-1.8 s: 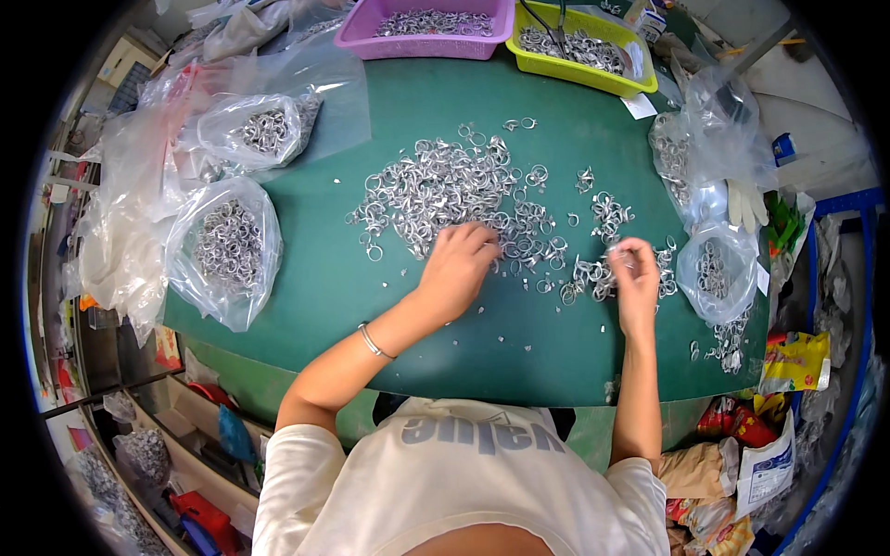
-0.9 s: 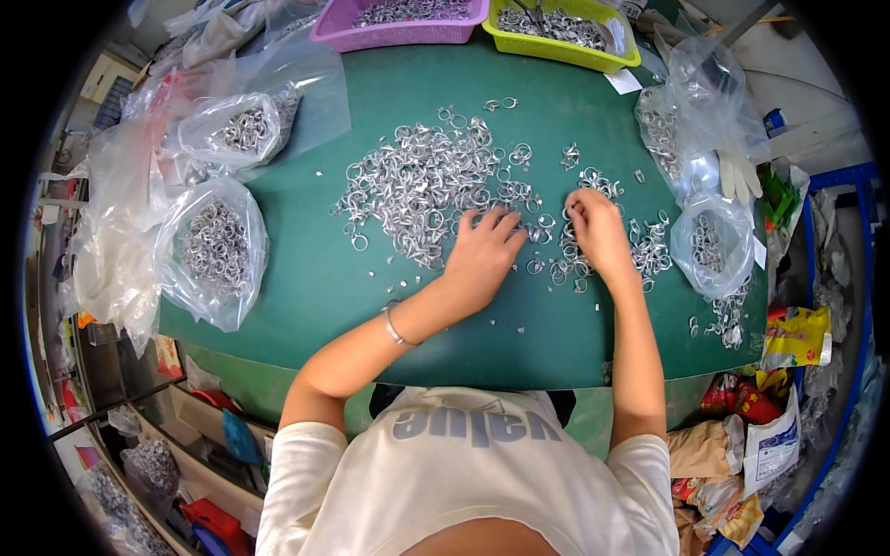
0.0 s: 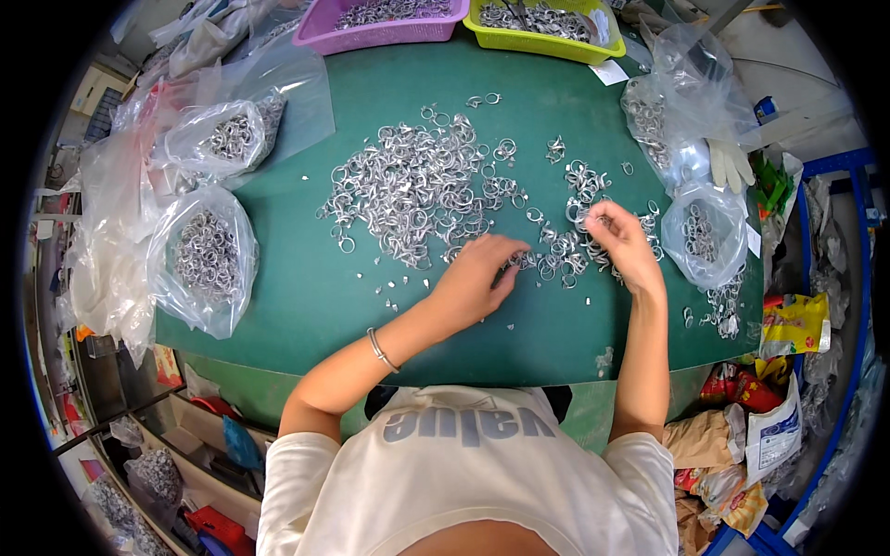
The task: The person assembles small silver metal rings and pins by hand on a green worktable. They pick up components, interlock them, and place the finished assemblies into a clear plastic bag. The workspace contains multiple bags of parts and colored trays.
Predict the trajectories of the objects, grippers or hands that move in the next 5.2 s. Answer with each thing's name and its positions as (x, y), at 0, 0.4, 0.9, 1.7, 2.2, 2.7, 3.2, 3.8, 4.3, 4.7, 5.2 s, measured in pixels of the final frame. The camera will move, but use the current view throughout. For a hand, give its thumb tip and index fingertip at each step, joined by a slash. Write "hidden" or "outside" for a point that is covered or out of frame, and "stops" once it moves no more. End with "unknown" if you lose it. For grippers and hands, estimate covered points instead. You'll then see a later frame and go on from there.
handful of silver rings: (519, 260) (518, 268) (519, 278) (521, 268) (522, 263) hidden hidden hidden hidden (523, 275) (524, 275)
small bunch of silver rings: (601, 222) (598, 236) (584, 285) (589, 294) (592, 300) (585, 281) (615, 291) (615, 298) (615, 303) (613, 292) (610, 277)
left hand: (511, 269)/(526, 246) (510, 273)/(524, 257) (505, 270)/(523, 260) (486, 289)/(501, 264) (517, 270)/(524, 253) (532, 281)/(536, 259) (532, 275)/(538, 263) (538, 291)/(553, 278) (533, 288)/(543, 282) (524, 267)/(538, 272) (553, 264)/(546, 251)
right hand: (583, 224)/(586, 226) (608, 233)/(601, 222) (562, 273)/(558, 279) (540, 304)/(552, 296) (581, 270)/(578, 275) (565, 268)/(566, 258) (618, 256)/(617, 273) (569, 298)/(575, 288) (619, 275)/(610, 267) (566, 272)/(568, 258) (622, 254)/(614, 251)

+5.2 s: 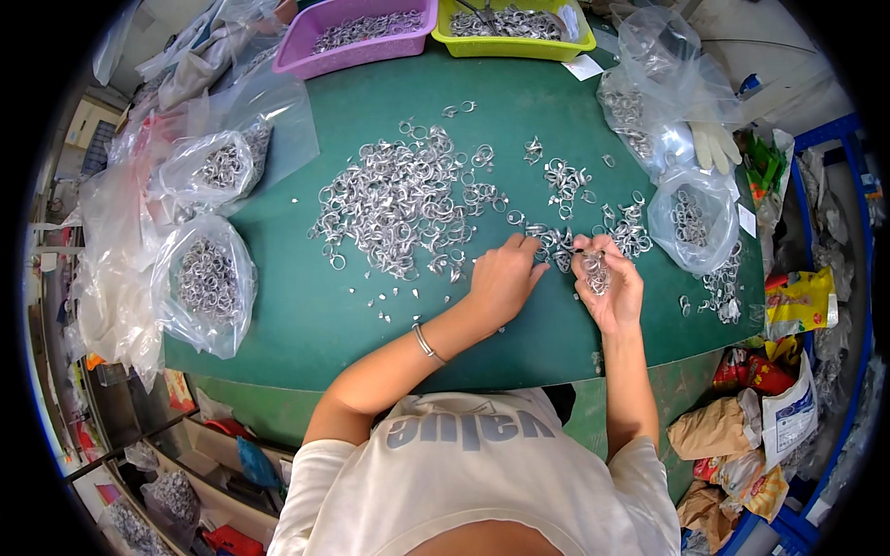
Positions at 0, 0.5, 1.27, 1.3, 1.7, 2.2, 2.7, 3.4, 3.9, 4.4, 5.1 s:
handful of silver rings: (509, 278) (510, 278) (515, 251) (514, 252) (510, 269) (499, 281) (495, 310) (491, 334) (481, 338) (471, 341) (459, 291)
small bunch of silver rings: (597, 272) (590, 265) (580, 253) (581, 254) (584, 264) (566, 283) (554, 314) (548, 331) (577, 309) (574, 328) (532, 324)
left hand: (540, 265)/(532, 252) (518, 260)/(521, 276) (529, 248)/(526, 223) (530, 252)/(525, 225) (536, 271)/(531, 253) (532, 271)/(530, 262) (525, 286)/(528, 273) (524, 318)/(527, 307) (524, 336)/(524, 329) (516, 331)/(508, 323) (493, 284)/(488, 289)
right hand: (607, 248)/(598, 245) (545, 263)/(549, 253) (556, 250)/(558, 246) (557, 250)/(559, 246) (557, 255)/(557, 259) (555, 254)/(553, 265) (558, 277)/(555, 293) (548, 305)/(548, 303) (543, 304)/(542, 305) (547, 313)/(548, 318) (535, 310)/(541, 325)

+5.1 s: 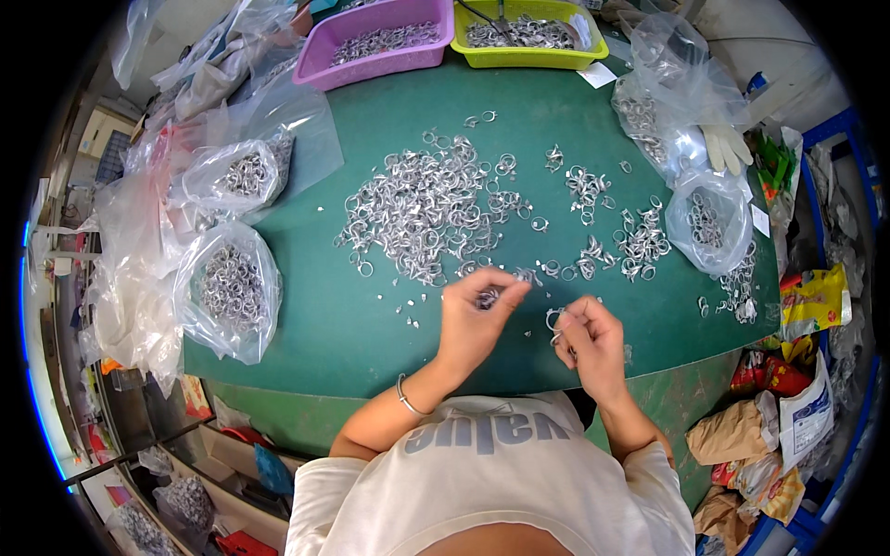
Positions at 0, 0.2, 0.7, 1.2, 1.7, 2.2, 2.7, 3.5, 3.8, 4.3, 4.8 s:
handful of silver rings: (488, 296) (492, 295) (500, 293) (509, 291) (532, 311) (533, 301) (518, 306) (295, 278) hidden hidden hidden
small bunch of silver rings: (559, 327) (590, 310) (601, 246) (592, 270) (581, 297) hidden hidden hidden hidden hidden hidden
left hand: (521, 289)/(516, 294) (527, 313)/(519, 307) (535, 237)/(533, 227) (519, 258)/(516, 287) (528, 267)/(564, 286) (529, 262)/(553, 273) (518, 268)/(540, 270) (274, 265)/(283, 253) (222, 260)/(212, 264) (431, 229)/(416, 192) (411, 229)/(415, 212)
right hand: (562, 313)/(567, 327) (587, 281)/(594, 293) (575, 247)/(580, 238) (569, 280)/(576, 269) (557, 299)/(562, 291) (596, 216)/(617, 197) (600, 226)/(602, 221) (554, 274)/(551, 271) (565, 263)/(563, 258) (504, 185)/(518, 141) (574, 230)/(560, 216)

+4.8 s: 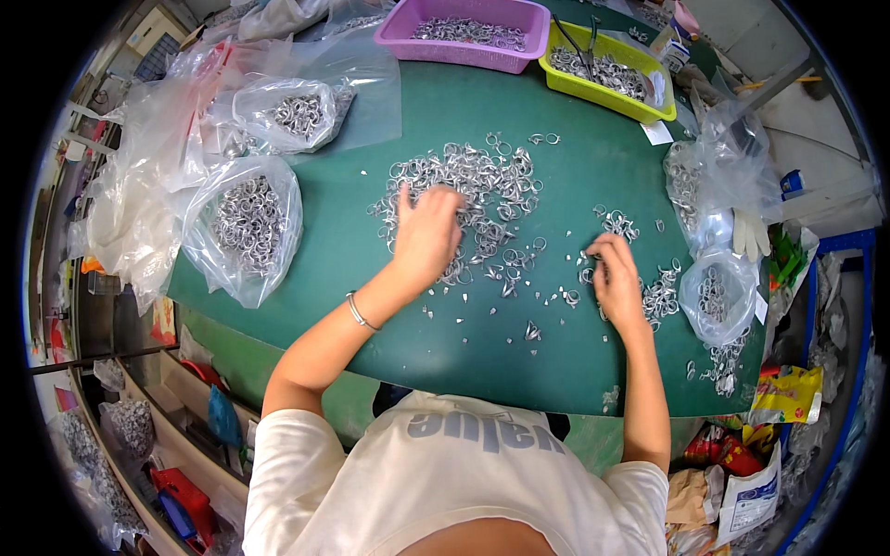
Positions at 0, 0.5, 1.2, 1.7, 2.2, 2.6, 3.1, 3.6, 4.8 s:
handful of silver rings: hidden hidden hidden hidden (433, 286) (449, 286) (458, 290) (465, 298) (487, 291)
left hand: (452, 220)/(462, 206) (482, 270)/(499, 255) (497, 253)/(497, 246) (464, 265)/(466, 252) (440, 287)/(447, 272) (456, 292)/(460, 272) (462, 306)/(467, 278) (475, 310)/(479, 287) (487, 300)/(493, 280)
right hand: (600, 268)/(592, 252) (551, 255)/(553, 245) (540, 256)/(535, 238) (559, 250)/(549, 226) (537, 238)/(543, 267) (501, 259)/(498, 238) (514, 262)/(507, 255) (544, 252)/(531, 281) (520, 268)/(525, 266)

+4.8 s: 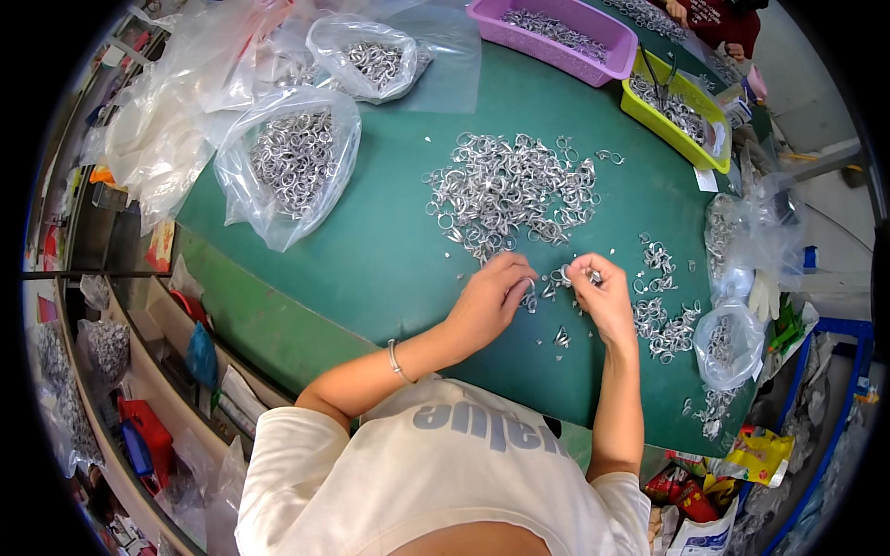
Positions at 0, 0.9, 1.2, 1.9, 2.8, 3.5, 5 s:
handful of silver rings: (527, 289) (505, 327) (510, 335) (508, 315) (513, 314) (516, 293) (499, 296)
small tangle of silver rings: hidden (597, 234) (612, 256) (612, 260) (585, 257) (561, 278) hidden
left hand: (526, 297)/(536, 279) (527, 297)/(544, 308) (531, 307)/(547, 310) (522, 279)/(540, 289) (530, 292)/(544, 290) (546, 293)/(547, 278) (524, 266)/(531, 272)
right hand: (564, 274)/(568, 273) (592, 233)/(595, 217) (611, 254)/(611, 235) (546, 284)/(542, 267) (595, 252)/(593, 255) (581, 273)/(568, 281) (594, 265)/(607, 264)

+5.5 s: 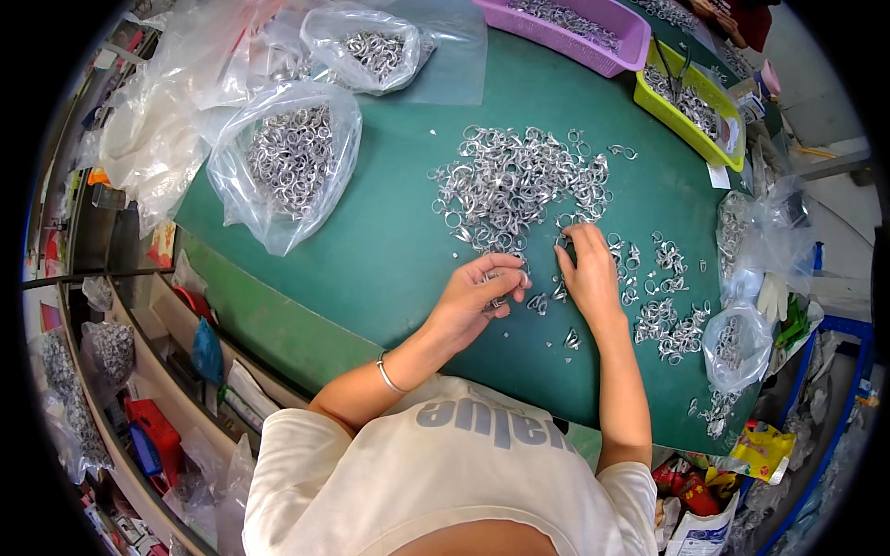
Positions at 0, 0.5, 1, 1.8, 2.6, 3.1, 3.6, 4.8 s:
handful of silver rings: (495, 296) (497, 317) (475, 329) (471, 328) (460, 318) hidden hidden (462, 310)
left hand: (514, 276)/(522, 266) (512, 283)/(530, 289) (496, 290)/(513, 301) (488, 297)/(502, 297) (467, 278)/(479, 290) (475, 261)/(477, 244) (480, 263)/(481, 244) (473, 267)/(475, 295)
right hand: (559, 251)/(566, 230) (565, 226)/(572, 213) (515, 275)/(525, 246) (526, 256)/(531, 243) (572, 256)/(567, 237) (523, 254)/(530, 243) (508, 241)/(515, 235) (523, 231)/(537, 200)

